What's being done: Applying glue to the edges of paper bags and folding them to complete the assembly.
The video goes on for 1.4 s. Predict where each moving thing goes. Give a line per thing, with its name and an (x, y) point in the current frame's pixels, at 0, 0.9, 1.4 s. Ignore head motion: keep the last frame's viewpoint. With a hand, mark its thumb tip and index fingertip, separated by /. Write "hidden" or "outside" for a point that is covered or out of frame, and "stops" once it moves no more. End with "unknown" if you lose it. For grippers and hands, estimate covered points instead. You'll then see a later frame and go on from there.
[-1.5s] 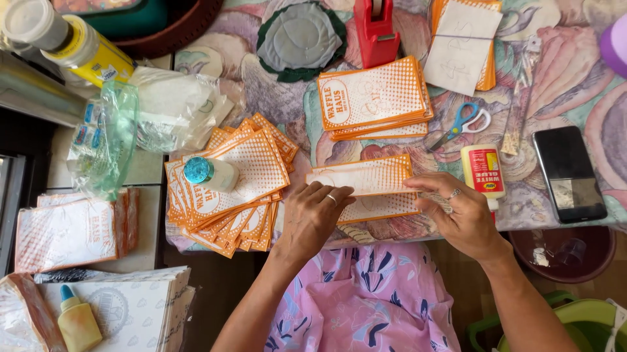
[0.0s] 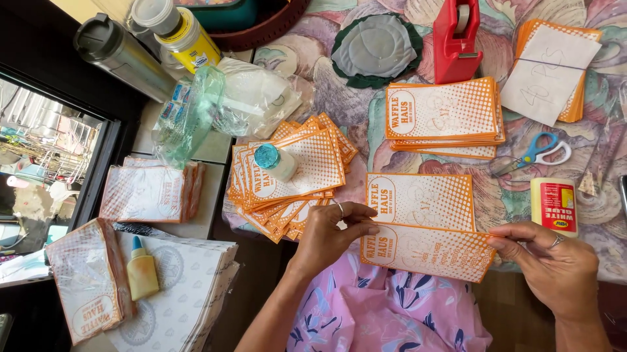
orange and white Waffle Haus paper bag: (426, 251) (415, 208) (413, 207)
left hand: (377, 230)/(374, 216) (420, 260)/(434, 236) (439, 276)/(457, 243)
right hand: (496, 244)/(500, 234) (455, 250)/(455, 243) (504, 240)/(492, 231)

